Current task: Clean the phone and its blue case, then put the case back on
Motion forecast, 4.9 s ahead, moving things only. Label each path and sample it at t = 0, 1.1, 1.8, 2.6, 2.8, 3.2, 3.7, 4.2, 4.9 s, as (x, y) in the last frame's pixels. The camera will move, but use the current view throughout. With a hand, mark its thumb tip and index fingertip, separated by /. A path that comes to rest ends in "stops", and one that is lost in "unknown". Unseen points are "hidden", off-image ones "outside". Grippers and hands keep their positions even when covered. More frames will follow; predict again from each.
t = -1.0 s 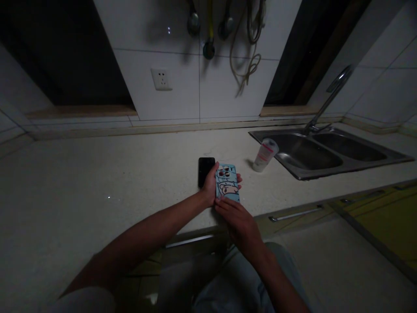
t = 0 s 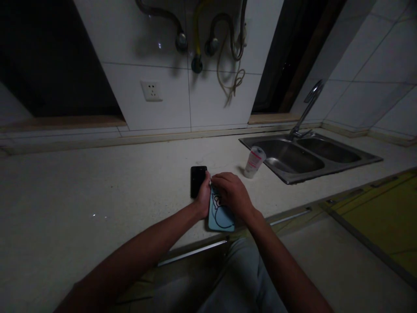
blue cartoon phone case: (220, 207) (218, 199) (220, 198) (215, 200) (216, 200) (215, 193) (219, 197) (234, 184) (237, 186)
left hand: (211, 173)/(229, 178) (212, 173)/(231, 178) (211, 174)/(232, 183) (210, 172)/(229, 177) (211, 172)/(228, 177) (205, 171)/(225, 176) (213, 170)/(219, 175) (217, 171)/(217, 169) (208, 180)/(196, 172)
right hand: (218, 184)/(209, 181) (221, 189)/(214, 183) (226, 217)/(215, 211) (231, 184)/(225, 179) (226, 186)/(218, 180) (214, 228)/(200, 225) (235, 217)/(229, 209) (250, 190)/(245, 195) (236, 183)/(239, 182)

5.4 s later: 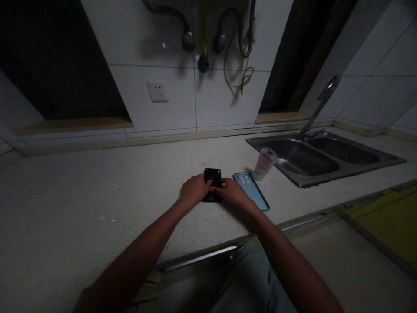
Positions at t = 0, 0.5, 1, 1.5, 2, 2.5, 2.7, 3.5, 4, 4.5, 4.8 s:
small white wipe: hidden hidden hidden (237, 165) (205, 179) (217, 186) (220, 178) (209, 183) (214, 189) (208, 178) (212, 216)
left hand: (213, 182)/(206, 184) (213, 175)/(210, 181) (203, 162)/(217, 174) (200, 163)/(223, 173) (197, 165)/(216, 172) (198, 164)/(219, 173) (201, 164)/(220, 173) (199, 165)/(221, 175) (201, 165)/(223, 171) (202, 165)/(223, 174) (200, 164)/(227, 179)
right hand: (212, 188)/(216, 187) (217, 180)/(215, 180) (221, 171)/(219, 172) (235, 169)/(243, 158) (206, 199)/(197, 186) (223, 206)/(210, 193) (215, 198)/(213, 183) (207, 208)/(202, 193) (214, 195)/(215, 177) (207, 197)/(201, 183) (219, 216)/(209, 206)

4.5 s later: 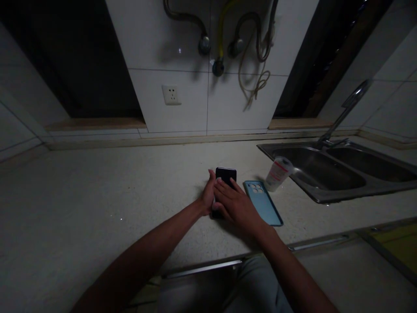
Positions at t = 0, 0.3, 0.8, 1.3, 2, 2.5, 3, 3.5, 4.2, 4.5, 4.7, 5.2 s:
small white wipe: (217, 184) (219, 226) (223, 195) (216, 222) (226, 206) (227, 207) (234, 203) (226, 209) (234, 204) (236, 185) (232, 178) (215, 188)
left hand: (211, 170)/(232, 182) (209, 170)/(236, 188) (212, 171)/(236, 178) (210, 170)/(236, 185) (208, 169)/(233, 178) (210, 169)/(230, 180) (224, 173)/(227, 175) (223, 175)/(224, 181) (220, 181)/(235, 178) (216, 173)/(237, 182) stops
right hand: (215, 204)/(209, 190) (226, 226)/(216, 215) (227, 200)/(223, 182) (223, 224)/(215, 212) (230, 207)/(230, 192) (227, 207)/(223, 208) (236, 205)/(232, 205) (230, 214)/(222, 203) (243, 205)/(237, 194) (245, 184)/(239, 177) (237, 175)/(230, 169) (219, 194)/(211, 191)

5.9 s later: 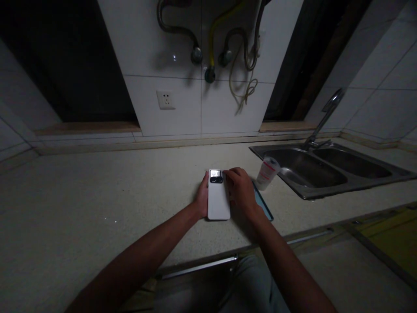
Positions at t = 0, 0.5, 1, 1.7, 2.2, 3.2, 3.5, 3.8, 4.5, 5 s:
white smartphone with black screen: (218, 194) (218, 194) (217, 192) (212, 188) (212, 190) (213, 189) (214, 188) (215, 187) (213, 183) (214, 188)
small white wipe: (224, 174) (222, 188) (220, 204) (206, 213) (223, 202) (222, 205) (212, 210) (214, 207) (218, 209) (213, 218)
left hand: (209, 173)/(227, 181) (209, 172)/(225, 180) (207, 171)/(228, 177) (200, 173)/(219, 173) (204, 176)/(217, 177) (200, 171)/(217, 184) (207, 172)/(219, 187) (214, 172)/(215, 179) (216, 178)/(219, 175) (203, 170)/(221, 177)
right hand: (228, 177)/(222, 173) (216, 174)/(207, 171) (225, 206)/(218, 205) (212, 215)/(206, 213) (230, 204)/(223, 199) (227, 206)/(221, 201) (217, 211)/(213, 198) (217, 208)/(215, 208) (220, 206)/(217, 207) (219, 212)/(217, 212)

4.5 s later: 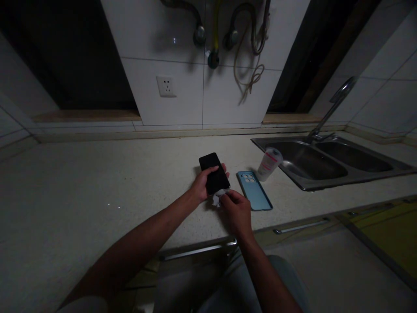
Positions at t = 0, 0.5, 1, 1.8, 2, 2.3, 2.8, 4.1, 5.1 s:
blue cartoon phone case: (254, 190) (254, 190) (254, 190) (252, 188) (254, 189) (248, 187) (246, 187) (242, 183) (239, 185)
white smartphone with black screen: (214, 173) (215, 177) (212, 174) (219, 175) (231, 181) (233, 186) (235, 185) (240, 180) (238, 184)
small white wipe: (218, 197) (214, 206) (223, 197) hidden hidden hidden (202, 180) stops
left hand: (217, 168)/(221, 165) (205, 159)/(223, 166) (202, 158)/(219, 161) (214, 167)/(224, 165) (223, 174)/(231, 172) (228, 178)/(230, 176) (231, 178)/(229, 182) (234, 172)/(230, 173) (233, 177)/(230, 182)
right hand: (221, 195)/(218, 195) (220, 200)/(218, 200) (226, 197)/(224, 180) (259, 189)/(260, 178) (269, 189)/(270, 183) (257, 190)/(253, 191) (249, 184)/(245, 180) (249, 186)/(246, 175) (244, 191)/(242, 177)

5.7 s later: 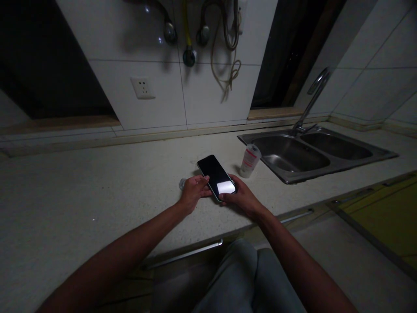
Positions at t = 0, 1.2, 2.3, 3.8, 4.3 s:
blue cartoon phone case: (216, 180) (224, 178) (188, 190) (185, 190) (185, 191)
white smartphone with black screen: (216, 177) (224, 176) (188, 188) (185, 188) (185, 189)
small white wipe: (182, 183) (192, 188) (191, 168) (227, 184) (227, 184)
left hand: (212, 176)/(210, 181) (201, 173)/(200, 167) (191, 165)/(189, 163) (165, 171)/(165, 173) (173, 170)/(167, 175)
right hand: (220, 197)/(222, 177) (228, 188)/(227, 181) (191, 196)/(197, 192) (199, 181)/(200, 188) (188, 189)/(192, 182)

